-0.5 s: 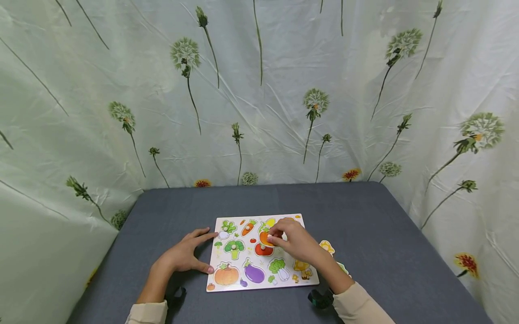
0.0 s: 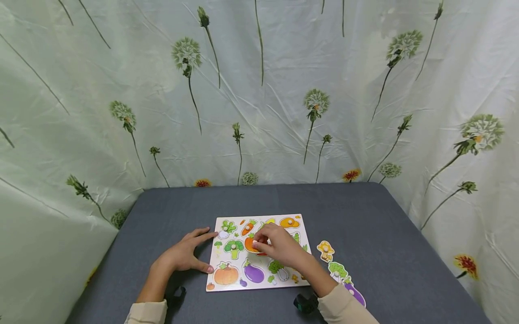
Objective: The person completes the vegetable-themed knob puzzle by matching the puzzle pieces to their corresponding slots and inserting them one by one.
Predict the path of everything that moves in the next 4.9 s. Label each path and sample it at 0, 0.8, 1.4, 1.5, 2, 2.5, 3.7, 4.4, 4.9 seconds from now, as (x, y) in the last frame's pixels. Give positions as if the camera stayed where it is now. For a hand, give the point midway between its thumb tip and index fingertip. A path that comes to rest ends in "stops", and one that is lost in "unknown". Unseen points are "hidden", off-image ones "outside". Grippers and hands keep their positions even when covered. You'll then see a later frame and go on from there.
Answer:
orange pumpkin puzzle piece: (255, 244) (235, 261) (227, 274) stops
right hand: (251, 247) (231, 265) (223, 277) (223, 278) (221, 277) (221, 277) (228, 262) (263, 249) (294, 246)

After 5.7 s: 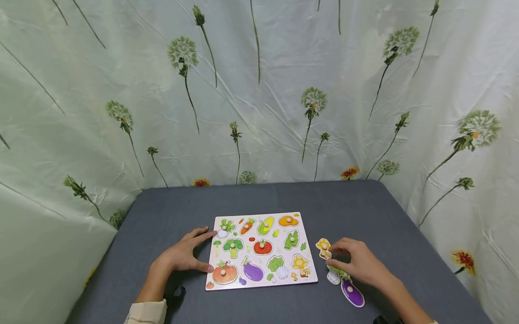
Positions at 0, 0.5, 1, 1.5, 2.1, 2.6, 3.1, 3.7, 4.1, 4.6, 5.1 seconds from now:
purple eggplant puzzle piece: (352, 293) (352, 293) (352, 293) (352, 293) (352, 293) (352, 293) (352, 272) (333, 255) (320, 249) (302, 247) (277, 253)
right hand: (326, 261) (336, 281) (333, 276) (333, 274) (336, 279) (348, 293) (352, 277) (331, 258) (319, 252) (300, 251) (276, 257)

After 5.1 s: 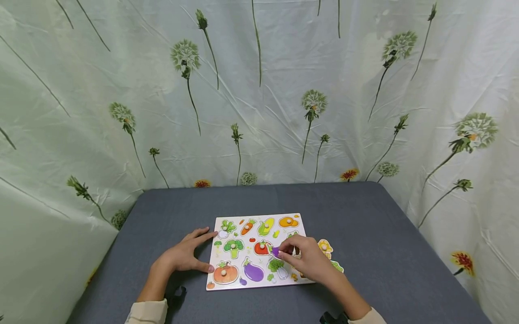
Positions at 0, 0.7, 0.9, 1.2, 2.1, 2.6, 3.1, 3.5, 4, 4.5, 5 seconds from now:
purple eggplant puzzle piece: (277, 253) (260, 262) (256, 267) (253, 271) stops
right hand: (276, 257) (256, 267) (253, 271) (248, 277) (246, 276) (245, 275) (252, 269) (272, 256) (297, 254) (317, 261) (323, 271)

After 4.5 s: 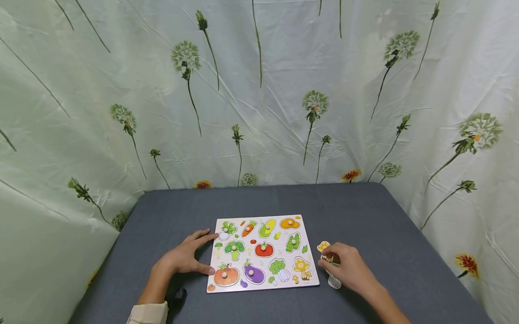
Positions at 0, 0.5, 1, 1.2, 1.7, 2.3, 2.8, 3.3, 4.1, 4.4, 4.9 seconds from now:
green and white cabbage puzzle piece: (334, 279) (334, 279) (333, 273) (334, 273) (330, 260) (312, 253) (296, 258) (283, 266) (279, 270) stops
right hand: (318, 263) (324, 273) (331, 279) (332, 278) (329, 266) (311, 259) (294, 264) (282, 270) (277, 275) (276, 275) (280, 271)

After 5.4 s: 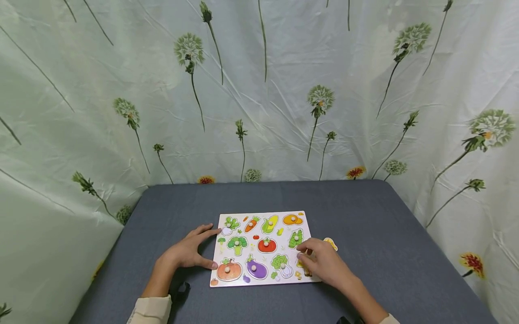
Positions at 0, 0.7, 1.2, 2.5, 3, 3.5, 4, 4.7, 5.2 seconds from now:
yellow mushroom puzzle piece: (330, 244) (330, 244) (327, 247) (333, 245) (336, 242) (333, 243) (319, 248) (307, 258) hidden
right hand: (296, 257) (320, 249) (328, 251) (331, 247) (334, 245) (330, 246) (317, 252) (304, 263) unknown

